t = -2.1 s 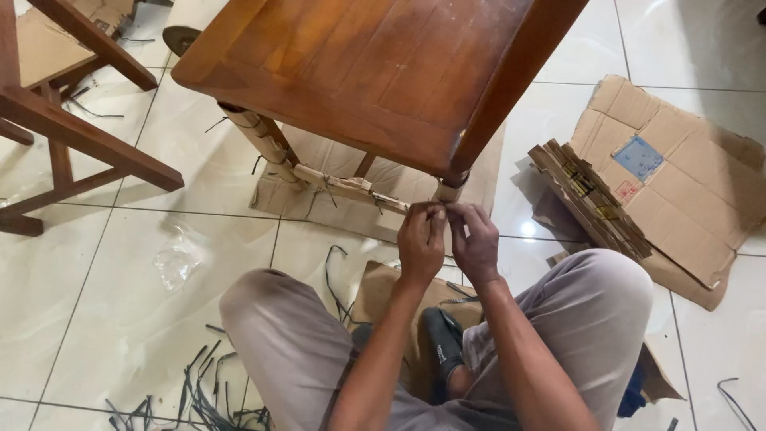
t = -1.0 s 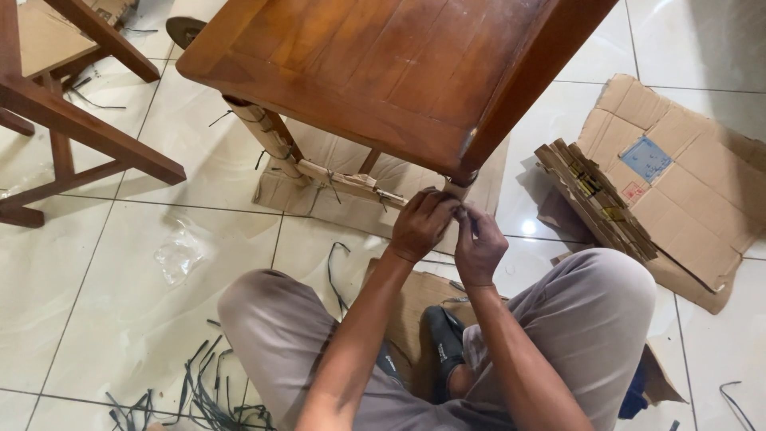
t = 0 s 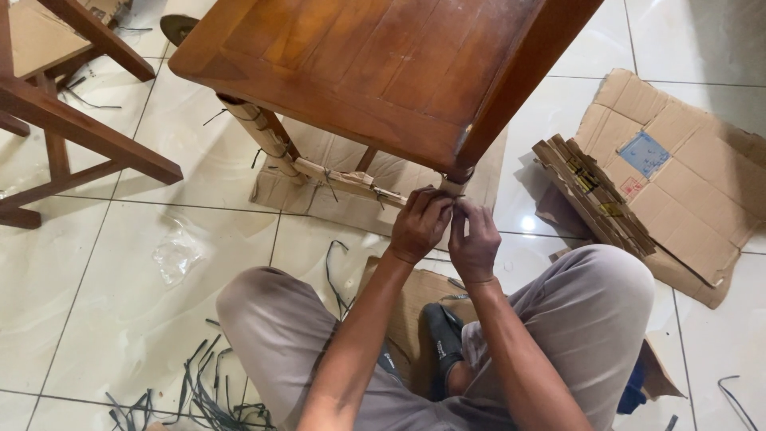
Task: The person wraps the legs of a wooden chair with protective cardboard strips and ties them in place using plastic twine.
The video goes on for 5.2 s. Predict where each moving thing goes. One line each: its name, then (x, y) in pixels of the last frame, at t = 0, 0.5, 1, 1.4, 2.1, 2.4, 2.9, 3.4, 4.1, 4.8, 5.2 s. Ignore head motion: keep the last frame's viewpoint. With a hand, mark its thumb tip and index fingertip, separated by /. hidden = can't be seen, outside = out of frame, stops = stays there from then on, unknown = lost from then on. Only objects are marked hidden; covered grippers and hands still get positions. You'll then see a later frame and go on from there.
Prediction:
dark plastic twine piece: (329, 277) (329, 277) (329, 277) (329, 277) (329, 277) (329, 277) (329, 277) (329, 277) (311, 283) (318, 261) (346, 264)
left hand: (453, 202)/(451, 200) (449, 205)/(450, 202) (449, 204)/(449, 203) (439, 197)/(442, 200) (449, 200)/(450, 202) (449, 202)/(449, 202) (433, 202)/(436, 203) (355, 203)/(359, 205) (319, 285)/(321, 282) (326, 254)/(321, 247) (355, 252)/(352, 243)
right hand: (458, 207)/(456, 202) (455, 207)/(453, 203) (452, 208)/(452, 204) (459, 208)/(458, 206) (466, 206)/(470, 211) (470, 206)/(474, 214) (508, 206)/(504, 213) (450, 228)/(450, 233) (351, 268)/(354, 273) (367, 266)/(370, 269) (357, 269)/(362, 265)

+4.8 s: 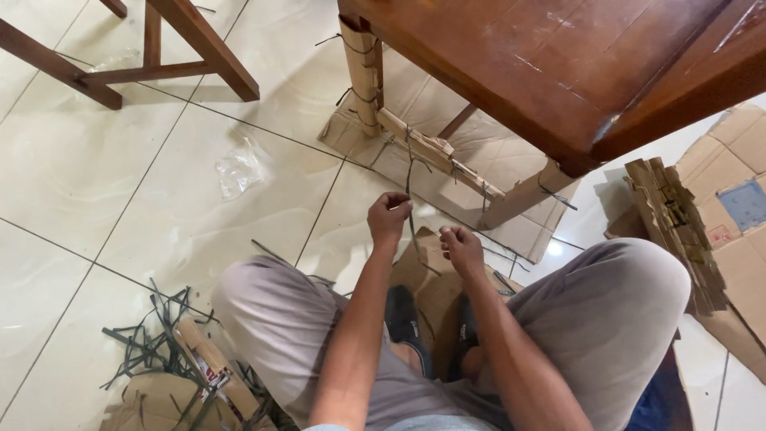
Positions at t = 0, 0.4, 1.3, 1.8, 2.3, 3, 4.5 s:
dark plastic twine piece: (409, 208) (439, 219) (452, 215) (463, 218) (454, 215) (530, 220) (554, 203)
left hand: (409, 206)/(405, 198) (439, 212)/(437, 202) (448, 205)/(445, 204) (466, 220)/(457, 211) (452, 204)/(444, 201) (519, 206)/(512, 188) (522, 170)/(520, 173)
right hand: (444, 230)/(444, 233) (440, 228)/(443, 227) (461, 221)/(459, 228) (471, 218)/(464, 240) (455, 235)/(460, 232) (530, 226)/(527, 233) (556, 197)/(547, 190)

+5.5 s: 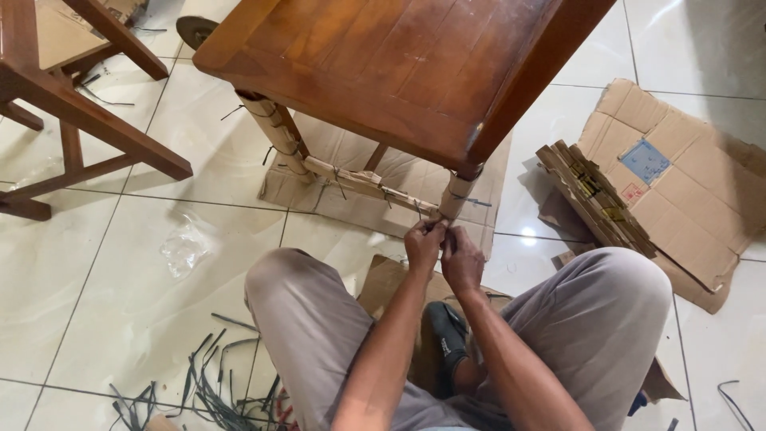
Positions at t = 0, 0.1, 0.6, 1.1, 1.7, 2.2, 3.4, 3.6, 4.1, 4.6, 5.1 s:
left hand: (447, 224)/(444, 223) (447, 224)/(444, 224) (444, 230)/(439, 231) (439, 235)/(440, 235) (436, 234)/(435, 234) (439, 224)/(434, 227) (442, 231)/(443, 223) (443, 230)/(443, 226) (428, 217)/(426, 218) (430, 217)/(432, 220) (427, 209)/(423, 214)
right hand: (447, 237)/(447, 239) (445, 240)/(443, 238) (433, 253)/(434, 249) (438, 226)/(440, 226) (446, 230)/(447, 230) (445, 231)/(443, 226) (450, 231)/(445, 224) (448, 232)/(444, 227) (457, 225)/(455, 227) (455, 221)/(452, 218) (450, 219)/(447, 218)

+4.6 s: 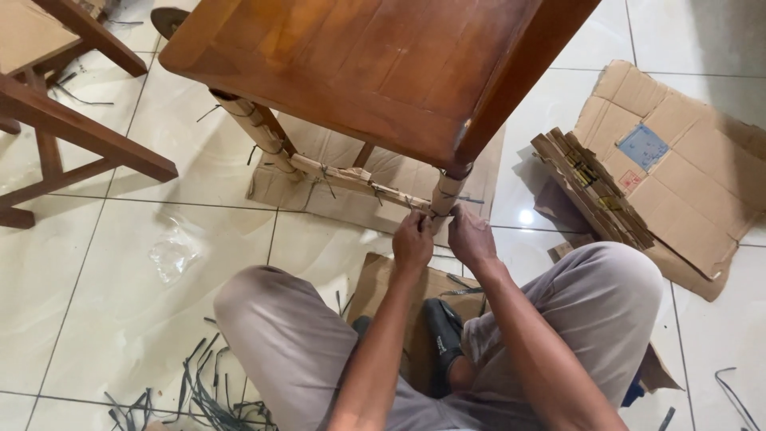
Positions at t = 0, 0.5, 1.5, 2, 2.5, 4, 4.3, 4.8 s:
left hand: (428, 219)/(429, 222) (424, 210)/(420, 214) (418, 203)/(417, 208) (441, 218)/(441, 222) (446, 219)/(442, 223) (446, 216)/(440, 209) (442, 218)/(436, 213) (438, 223)/(437, 215)

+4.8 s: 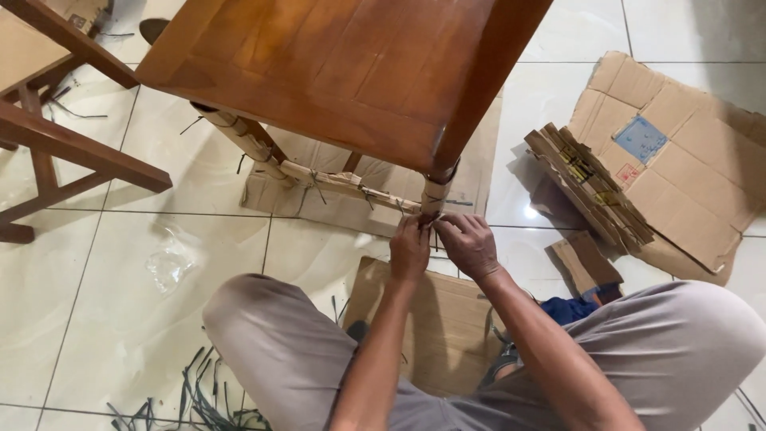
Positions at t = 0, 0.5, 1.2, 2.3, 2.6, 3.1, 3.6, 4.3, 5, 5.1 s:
left hand: (427, 226)/(426, 218) (424, 231)/(424, 216) (428, 223)/(427, 220) (424, 223)/(424, 220) (423, 223)/(423, 222) (423, 220)/(424, 217) (424, 222)/(422, 218) (408, 253)/(407, 252) (382, 274)/(379, 272) (374, 278)/(372, 275)
right hand: (440, 223)/(438, 227) (434, 227)/(432, 232) (435, 219)/(435, 215) (430, 226)/(426, 220) (430, 227)/(430, 223) (442, 231)/(445, 231) (437, 238)/(440, 240) (425, 280)/(425, 277) (397, 290)/(396, 287) (390, 294)/(389, 290)

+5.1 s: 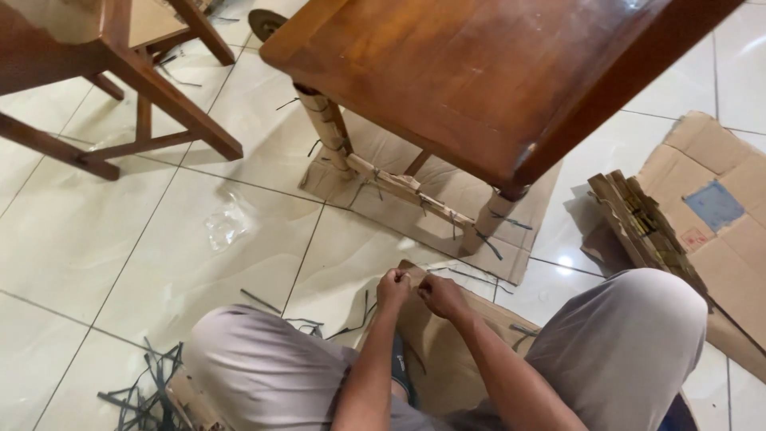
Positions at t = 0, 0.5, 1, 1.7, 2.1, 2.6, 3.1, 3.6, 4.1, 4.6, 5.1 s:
dark plastic twine piece: hidden (252, 328) (252, 328) (255, 309) (261, 316) (326, 289) (360, 282) (353, 293) (342, 284) (341, 285) hidden
dark plastic twine piece: hidden hidden outside outside outside outside (176, 404) (175, 394) outside (121, 408) outside
left hand: (408, 276)/(406, 274) (344, 304)/(344, 303) (318, 332)/(312, 327) (306, 322)/(290, 317) (280, 322)/(276, 318) (344, 306)/(338, 298) (334, 329)/(336, 323) (322, 322)/(318, 307) (302, 293)/(296, 288) (271, 297)/(265, 299) (286, 287)/(281, 286)
right hand: (422, 293)/(422, 290) (358, 321)/(357, 315) (343, 332)/(343, 324) (347, 325)/(348, 319) (348, 325)/(347, 320) (339, 275)/(336, 278) (366, 266)/(363, 268) (357, 278)/(356, 280) (349, 269)/(345, 267) (347, 276)/(345, 282) (323, 349)/(323, 340)

